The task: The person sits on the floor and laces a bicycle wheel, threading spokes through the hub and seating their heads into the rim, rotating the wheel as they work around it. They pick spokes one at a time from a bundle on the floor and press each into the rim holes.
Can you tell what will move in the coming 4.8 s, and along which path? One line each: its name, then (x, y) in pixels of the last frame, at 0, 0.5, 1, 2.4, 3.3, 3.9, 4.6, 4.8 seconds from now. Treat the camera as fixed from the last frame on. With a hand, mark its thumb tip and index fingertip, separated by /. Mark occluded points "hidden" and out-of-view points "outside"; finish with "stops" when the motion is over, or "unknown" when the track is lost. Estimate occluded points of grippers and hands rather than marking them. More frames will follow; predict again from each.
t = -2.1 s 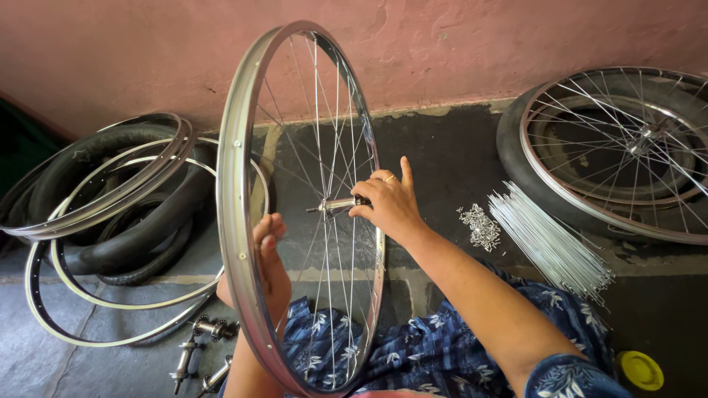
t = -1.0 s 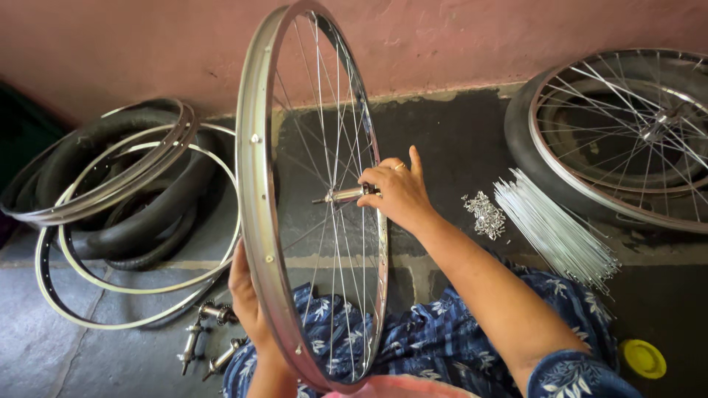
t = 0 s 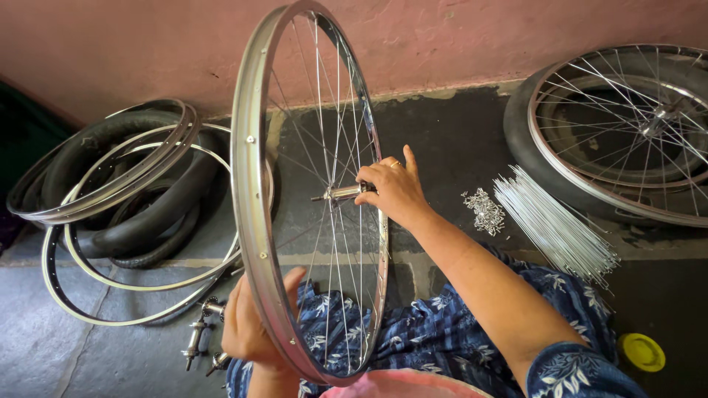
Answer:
partly laced silver bicycle wheel: (324, 195) (326, 197) (318, 199) (295, 183) (334, 184) (373, 182) stops
small silver spoke nipple: hidden hidden hidden hidden (413, 303) (432, 296) (467, 283) (478, 279)
left hand: (294, 260)/(259, 268) (294, 238)/(285, 229) (289, 259)/(297, 248) (246, 286)/(244, 261) (342, 277)/(340, 260) (422, 269)/(430, 259) (423, 257)/(432, 253) (426, 250)/(432, 248)
right hand: (356, 203)/(362, 184) (357, 204)/(361, 183) (353, 206)/(357, 186) (473, 228)/(473, 228) (433, 302)/(431, 300) (435, 353)/(435, 344) (498, 301)/(498, 287) (485, 288)/(486, 273)

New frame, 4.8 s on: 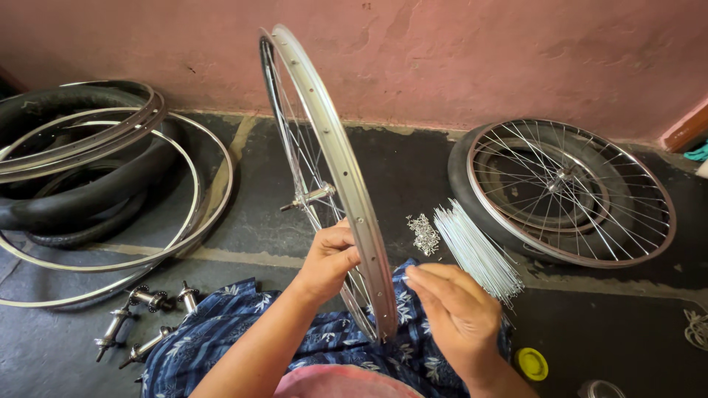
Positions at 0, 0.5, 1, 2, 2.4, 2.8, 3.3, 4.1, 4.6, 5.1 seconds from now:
small silver spoke nipple: (406, 277) (378, 255) (377, 258) (379, 266) (378, 266) (376, 267) (373, 266) (369, 273) stops
left hand: (367, 254)/(373, 253) (374, 255)/(381, 249) (374, 253)/(379, 253) (371, 254)/(380, 246) (376, 255)/(384, 266) (373, 258)/(382, 264) (371, 255)/(379, 262) (366, 264)/(375, 263) (361, 266)/(371, 259) (363, 261)/(372, 267)
right hand: (411, 287)/(413, 272) (389, 270)/(382, 253) (382, 265)/(381, 257) (385, 274)/(391, 256) (386, 284)/(403, 256) (385, 288)/(405, 260) (377, 318)/(408, 282) (365, 340)/(374, 299) (365, 343)/(385, 298) (365, 341)/(382, 297)

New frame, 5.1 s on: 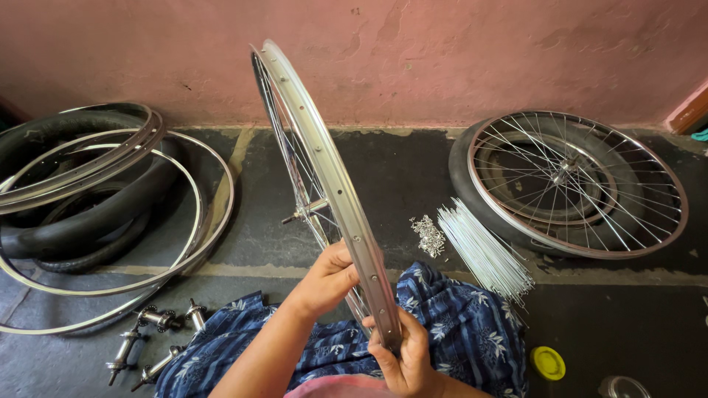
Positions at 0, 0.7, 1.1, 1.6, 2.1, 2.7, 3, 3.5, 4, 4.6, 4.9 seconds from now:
partly laced silver bicycle wheel: (321, 201) (319, 202) (285, 200) (288, 202) (281, 196) (268, 188) (254, 182) (253, 193) (243, 199) (239, 199) (231, 200)
thin steel spoke: hidden hidden hidden hidden hidden hidden hidden hidden hidden (391, 207) (354, 214)
left hand: (367, 269)/(377, 274) (366, 268)/(374, 267) (303, 283)/(259, 238) (272, 281)/(226, 223) (236, 287)/(229, 219) (245, 310)/(224, 274) (209, 302)/(189, 249) (183, 328)/(173, 278) (159, 344)/(151, 294) (136, 340)/(133, 298) (124, 350)/(116, 308)
right hand: (376, 350)/(390, 303) (373, 346)/(387, 302) (297, 368)/(304, 346) (264, 380)/(265, 367) (255, 378)/(258, 363) (305, 355)/(287, 339) (431, 248)/(430, 246) (475, 271)/(482, 264) (492, 267)/(494, 265) (398, 217)/(392, 207) (389, 220)/(377, 216)

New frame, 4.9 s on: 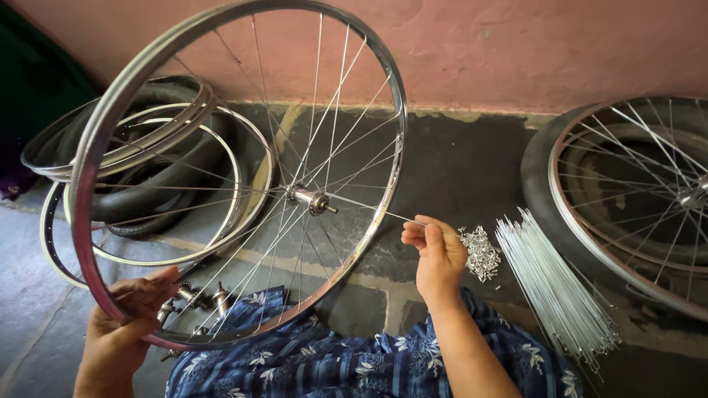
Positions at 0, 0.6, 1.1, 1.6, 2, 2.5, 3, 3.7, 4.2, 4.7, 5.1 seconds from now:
partly laced silver bicycle wheel: (265, 186) (269, 187) (302, 188) (311, 188) (308, 188) (308, 190) (314, 189) (306, 190) (309, 190) (305, 189) (297, 192)
thin steel spoke: (393, 216) (394, 219) (398, 209) (402, 184) (357, 183) (340, 193) (272, 205) (222, 199) (234, 210) hidden hidden
left hand: (156, 323)/(149, 285) (157, 329)/(153, 291) (190, 326)/(195, 283) (238, 316)/(241, 275) (248, 319)/(248, 277) (264, 209)/(281, 201) (219, 202)/(223, 198) (209, 193)/(176, 195) (224, 175)/(222, 162) (213, 225)/(213, 208) (201, 312)/(221, 289)
right hand: (432, 227)/(420, 220) (422, 224)/(409, 219) (404, 208)/(400, 209) (417, 183)/(414, 185) (373, 184)/(377, 176) (337, 200)/(348, 178) (339, 201)/(350, 180) (332, 201)/(343, 178) stops

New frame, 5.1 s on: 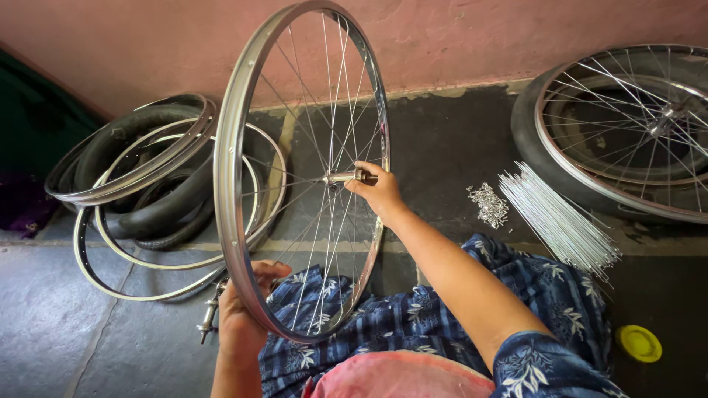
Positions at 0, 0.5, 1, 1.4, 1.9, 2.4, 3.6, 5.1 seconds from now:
partly laced silver bicycle wheel: (319, 177) (322, 173) (311, 171) (306, 170) (341, 166) (372, 173) stops
small silver spoke nipple: hidden hidden hidden hidden hidden hidden (439, 238) (441, 255)
left hand: (258, 289)/(270, 268) (282, 300)/(273, 273) (273, 298)/(262, 267) (278, 289)/(265, 254) (391, 244)/(377, 215) (419, 259)/(419, 247) (429, 236)/(435, 232) (434, 255)/(440, 251)
right hand: (347, 185)/(353, 163) (499, 210)/(492, 204) (489, 234)/(499, 227) (485, 215)/(485, 212) (389, 336)/(387, 326) (435, 340)/(435, 331) (451, 252)/(440, 239) (449, 272)/(443, 260)

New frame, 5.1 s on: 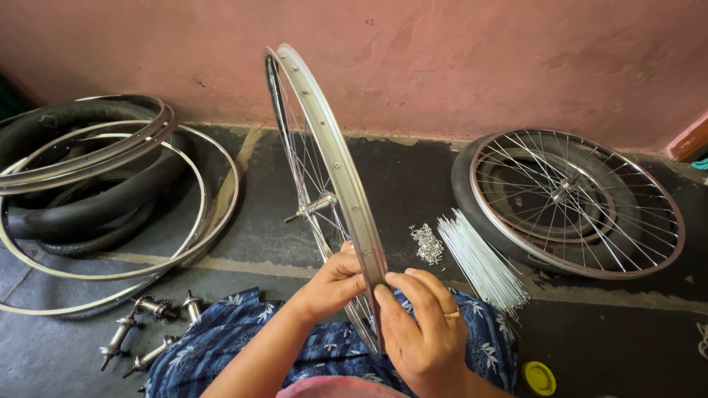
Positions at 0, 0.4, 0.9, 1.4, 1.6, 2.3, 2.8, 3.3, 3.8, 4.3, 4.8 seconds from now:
partly laced silver bicycle wheel: (325, 203) (326, 202) (328, 202) (326, 202) (327, 203) (333, 204) (319, 209) (323, 206) (324, 205) (321, 209) (300, 208)
small silver spoke nipple: (381, 281) (378, 284) (384, 288) (382, 288) (382, 285) (379, 288) (360, 300) (369, 306) (368, 302) (364, 307) (332, 302)
left hand: (374, 283)/(381, 281) (374, 283)/(380, 278) (378, 279)/(384, 280) (377, 280)/(384, 283) (374, 280)/(382, 277) (373, 282)/(380, 279) (358, 289)/(364, 288) (365, 295)/(370, 289) (362, 289)/(374, 278) (363, 292)/(371, 291) (325, 236)/(261, 183)
right hand: (386, 298)/(381, 285) (385, 299)/(383, 284) (402, 303)/(411, 285) (390, 305)/(399, 282) (390, 307)/(402, 280) (362, 271)/(353, 270) (347, 290)/(343, 298) (343, 280)/(337, 287) (335, 271)/(327, 274) (343, 283)/(330, 281) (334, 302)/(328, 301)

